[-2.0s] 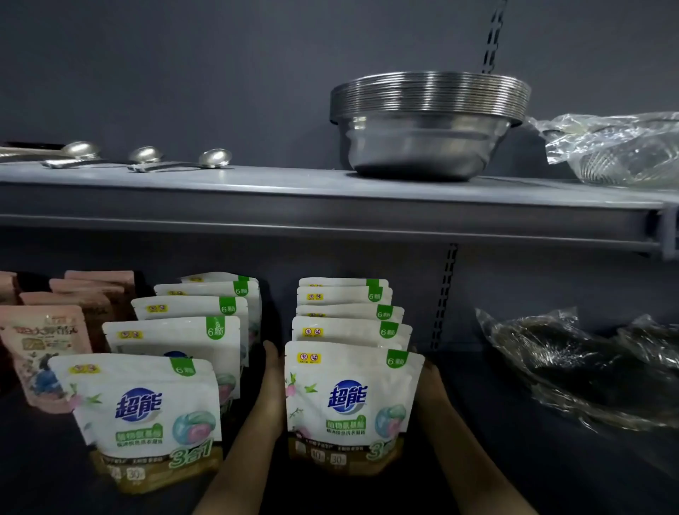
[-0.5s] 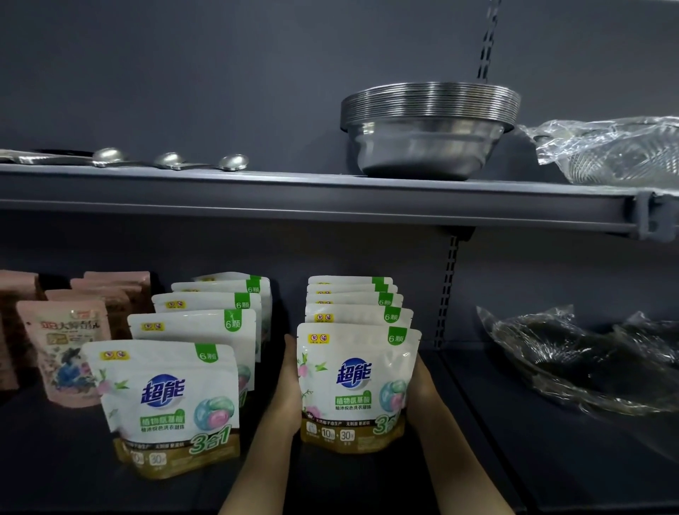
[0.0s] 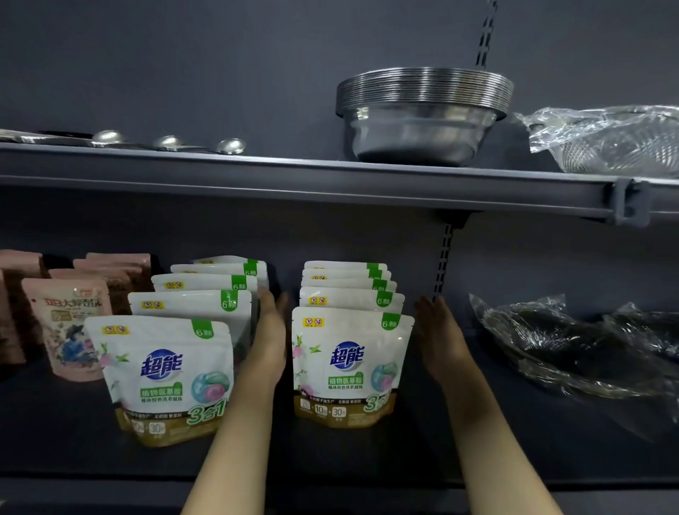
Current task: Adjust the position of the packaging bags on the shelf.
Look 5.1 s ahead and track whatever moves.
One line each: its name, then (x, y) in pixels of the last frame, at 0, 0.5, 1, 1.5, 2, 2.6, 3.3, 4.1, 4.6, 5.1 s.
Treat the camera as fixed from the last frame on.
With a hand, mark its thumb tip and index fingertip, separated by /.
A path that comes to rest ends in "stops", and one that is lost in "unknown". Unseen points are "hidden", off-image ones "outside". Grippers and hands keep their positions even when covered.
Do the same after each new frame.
row of white detergent pouches: (170, 354) (170, 354) (170, 354) (170, 354) (182, 350) (184, 342) (197, 343) stops
left hand: (265, 285)/(291, 289) (287, 231)/(295, 230) (34, 230)/(65, 229) (76, 315)/(124, 319) (121, 339)/(169, 344) (138, 309)/(170, 342) (143, 334)/(185, 340) unknown

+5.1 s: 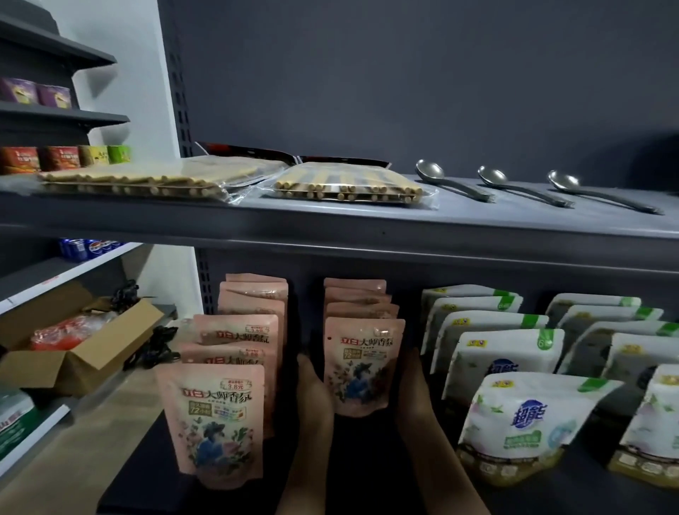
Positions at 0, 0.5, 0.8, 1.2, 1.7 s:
left hand: (302, 353)/(324, 355) (303, 334)/(352, 350) (302, 335)/(348, 348) (300, 336)/(344, 349) (296, 343)/(322, 355)
right hand: (408, 343)/(379, 345) (397, 343)/(366, 342) (391, 341)/(362, 344) (381, 341)/(354, 346) (405, 346)/(373, 346)

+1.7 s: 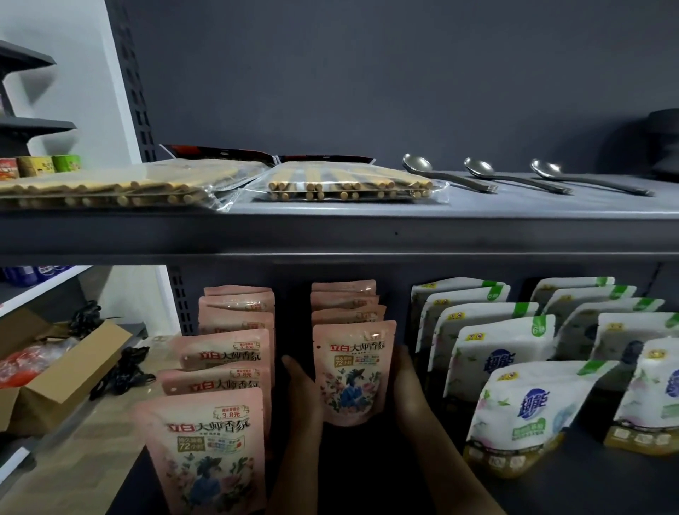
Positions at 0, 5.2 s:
long row of pink pouches: (214, 419) (225, 407)
left hand: (288, 355)/(315, 364) (147, 351)/(210, 349)
right hand: (401, 347)/(367, 349) (288, 356)/(252, 365)

